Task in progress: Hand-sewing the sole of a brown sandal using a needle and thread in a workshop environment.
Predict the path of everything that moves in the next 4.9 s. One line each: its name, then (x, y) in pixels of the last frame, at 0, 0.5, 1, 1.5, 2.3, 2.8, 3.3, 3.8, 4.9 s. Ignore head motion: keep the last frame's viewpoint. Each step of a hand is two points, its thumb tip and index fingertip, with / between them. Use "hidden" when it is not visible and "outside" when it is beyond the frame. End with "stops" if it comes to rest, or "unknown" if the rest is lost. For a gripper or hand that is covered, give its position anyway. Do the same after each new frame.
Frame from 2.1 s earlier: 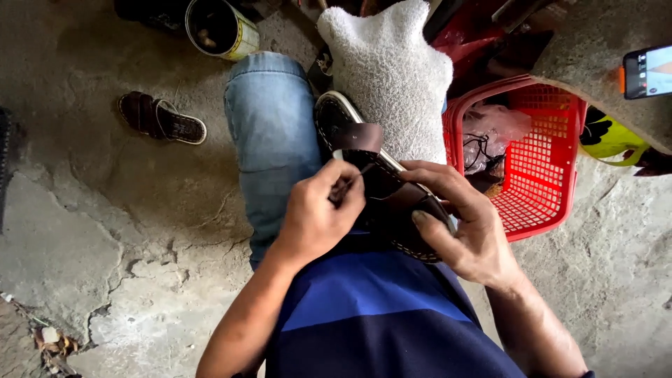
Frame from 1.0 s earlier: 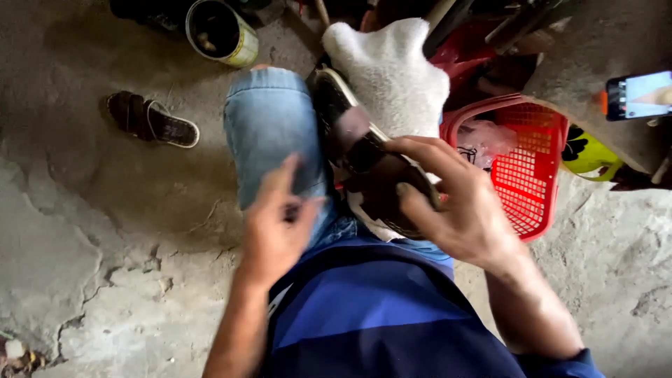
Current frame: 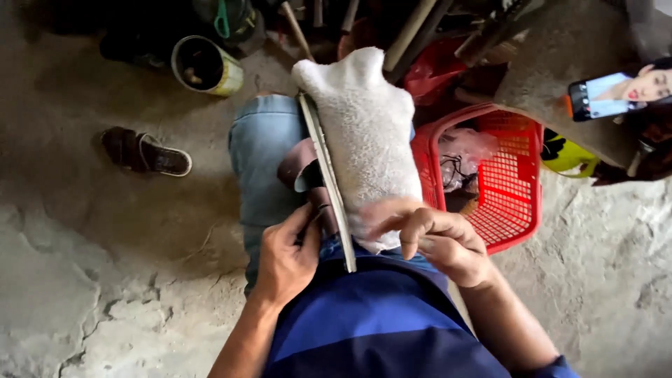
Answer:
brown three-strap sandal: (323, 184) (331, 184) (370, 179) (368, 176) (372, 177) (365, 184) (342, 192) (323, 203) (329, 210)
sewing awl needle: (304, 229) (325, 223) (258, 233) (352, 184) (358, 188) (340, 195) (322, 205) (292, 210) (298, 211)
left hand: (312, 220)/(327, 209) (323, 220)/(336, 204) (271, 235)/(267, 205) (336, 215)/(347, 183) (341, 215)/(355, 182) (320, 226)/(343, 192) (319, 219)/(336, 194) (287, 219)/(298, 197) (299, 215)/(289, 226)
right hand: (422, 243)/(402, 258) (357, 290)/(382, 183) (424, 206)/(410, 190) (419, 206)/(406, 185) (421, 206)/(408, 184) (394, 239)/(381, 191) (376, 250)/(375, 185) (439, 171)/(446, 172) (363, 224)/(342, 199)

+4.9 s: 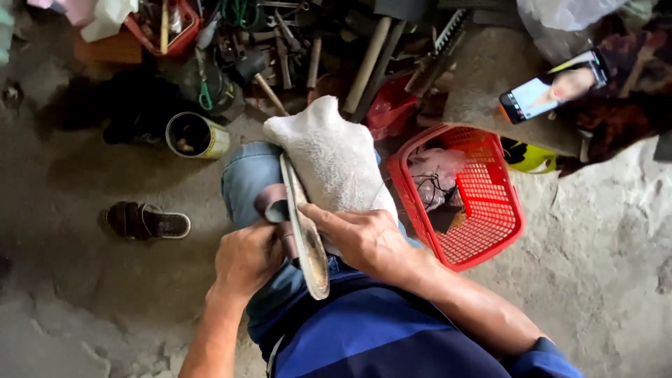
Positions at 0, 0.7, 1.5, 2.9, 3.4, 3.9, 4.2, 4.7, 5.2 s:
brown three-strap sandal: (300, 224) (288, 229) (315, 232) (319, 149) (331, 149) (336, 173) (342, 196) (331, 201) (325, 210)
sewing awl needle: (277, 233) (238, 255) (244, 268) hidden hidden (310, 205) (319, 236) (311, 235) (303, 222)
left hand: (279, 236)/(271, 248) (236, 263)/(238, 277) (242, 270)/(243, 289) (274, 196)/(274, 172) unknown
right hand: (326, 225)/(303, 206) (297, 240)/(274, 231) (253, 234)/(254, 228) (308, 206)/(309, 178) (370, 201)/(377, 198) (386, 221)/(386, 210) (394, 205)/(389, 215) (382, 204)/(379, 228) (384, 218)/(379, 241)

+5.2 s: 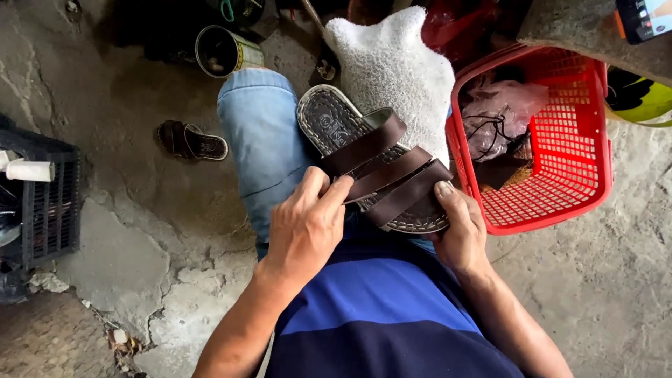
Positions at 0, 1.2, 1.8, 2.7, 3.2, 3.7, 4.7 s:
brown three-strap sandal: (376, 163) (365, 165) (348, 167) (364, 166) (364, 165) (416, 170) (403, 165)
sewing awl needle: (346, 182) (249, 228) (148, 237) (333, 192) (341, 192) (341, 203) (408, 174)
left hand: (335, 191)/(351, 181) (266, 233)/(259, 232) (155, 247)/(162, 244) (337, 188)/(345, 177) (354, 192)/(365, 181) (360, 203)/(364, 179) (383, 201)/(405, 170)
right hand: (443, 184)/(433, 210) (386, 227)/(401, 181) (519, 171)/(517, 184) (374, 261)/(381, 171) (378, 260)/(409, 224) (456, 196)/(452, 207) (478, 190)/(465, 188)

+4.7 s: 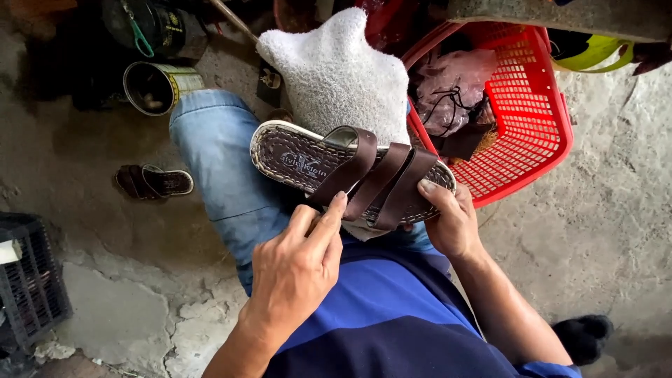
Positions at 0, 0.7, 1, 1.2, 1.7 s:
brown three-strap sandal: (353, 175) (342, 179) (311, 196) (310, 195) (311, 184)
sewing awl needle: (346, 195) (326, 191) (291, 213) (293, 212) (286, 202)
left hand: (329, 226)/(340, 193) (306, 224)/(327, 191) (285, 229)/(301, 207) (290, 224)/(306, 205) (291, 213)/(301, 195)
right hand: (426, 187)/(414, 187) (376, 234)/(363, 200) (344, 258)/(340, 205) (344, 261)/(342, 204) (337, 245)/(333, 194)

